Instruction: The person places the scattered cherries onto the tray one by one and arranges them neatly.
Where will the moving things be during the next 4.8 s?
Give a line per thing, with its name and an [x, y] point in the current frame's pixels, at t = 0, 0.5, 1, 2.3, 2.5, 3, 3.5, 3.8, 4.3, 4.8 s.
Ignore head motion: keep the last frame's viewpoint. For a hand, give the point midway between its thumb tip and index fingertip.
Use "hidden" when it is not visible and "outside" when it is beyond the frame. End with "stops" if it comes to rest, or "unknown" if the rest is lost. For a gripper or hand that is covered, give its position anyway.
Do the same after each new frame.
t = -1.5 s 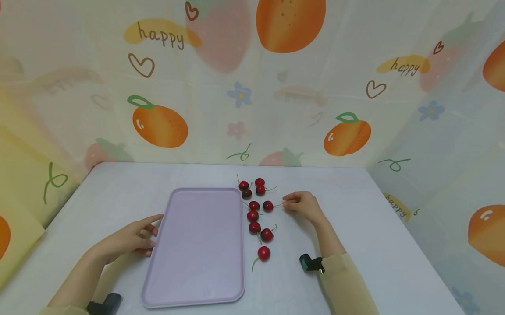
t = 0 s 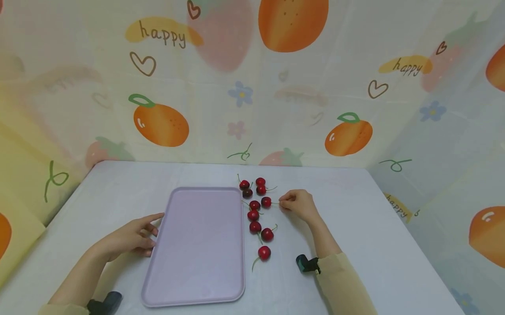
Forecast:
red cherry with stem: [266, 202] [265, 196] [255, 189] [202, 192] [196, 193] [189, 193] [184, 195] stops
right hand: [275, 202] [274, 196] [265, 189] [213, 189] [208, 190] [200, 190] [195, 191] stops

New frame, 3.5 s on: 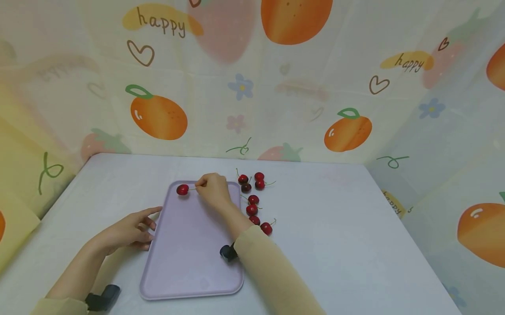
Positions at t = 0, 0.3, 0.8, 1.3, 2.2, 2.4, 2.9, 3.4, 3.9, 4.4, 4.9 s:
right hand: [193, 186] [193, 186] [194, 187] [195, 188] [203, 179] [208, 176] [223, 167] [247, 165] [271, 169] [274, 177] [270, 181]

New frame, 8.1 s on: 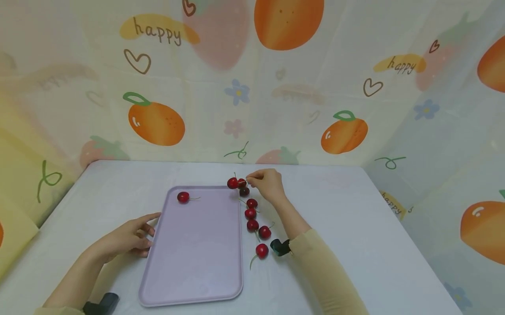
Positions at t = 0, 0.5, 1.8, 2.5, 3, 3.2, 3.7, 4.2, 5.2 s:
red cherry with stem: [233, 183] [217, 188] [183, 203] [180, 208] stops
right hand: [243, 178] [228, 183] [195, 197] [191, 203] [191, 206] [191, 206] [192, 206] [193, 205] [203, 193]

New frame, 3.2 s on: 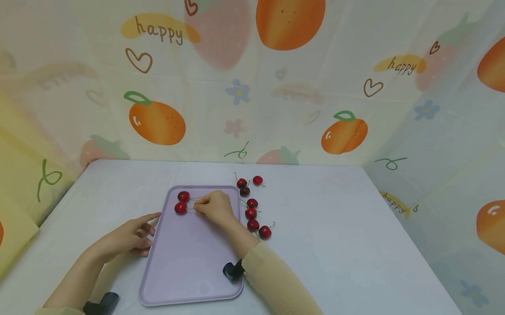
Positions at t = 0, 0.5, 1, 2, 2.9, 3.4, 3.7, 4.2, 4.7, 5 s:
right hand: [191, 206] [192, 205] [193, 204] [204, 193] [239, 173] [255, 175] [260, 179] [261, 183] stops

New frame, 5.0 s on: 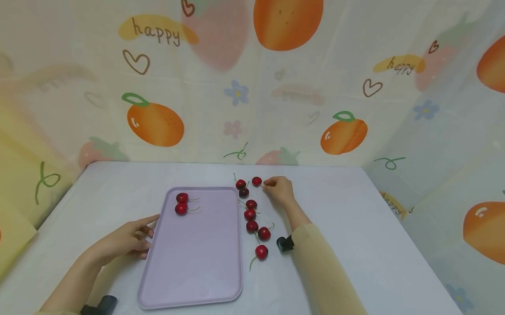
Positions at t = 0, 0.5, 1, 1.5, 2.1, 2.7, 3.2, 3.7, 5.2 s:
red cherry with stem: [256, 181] [256, 181] [256, 181] [256, 181] [257, 182] [259, 181] [260, 180] [255, 177] [216, 187]
right hand: [259, 185] [259, 186] [259, 187] [259, 187] [258, 188] [259, 189] [260, 188] [256, 183] [223, 193]

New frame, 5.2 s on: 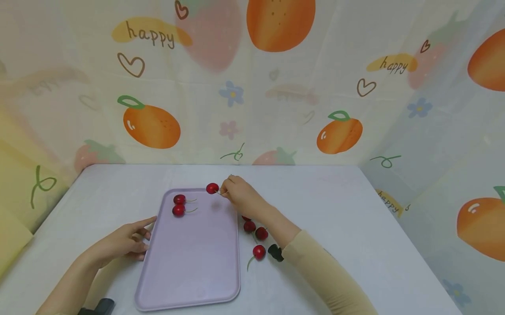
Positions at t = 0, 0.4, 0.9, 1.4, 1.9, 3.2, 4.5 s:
red cherry with stem: [212, 188] [193, 202] [181, 217] [175, 227] [176, 228] [182, 226] [182, 228]
right hand: [220, 194] [202, 206] [191, 219] [185, 228] [186, 227] [190, 224] [202, 203]

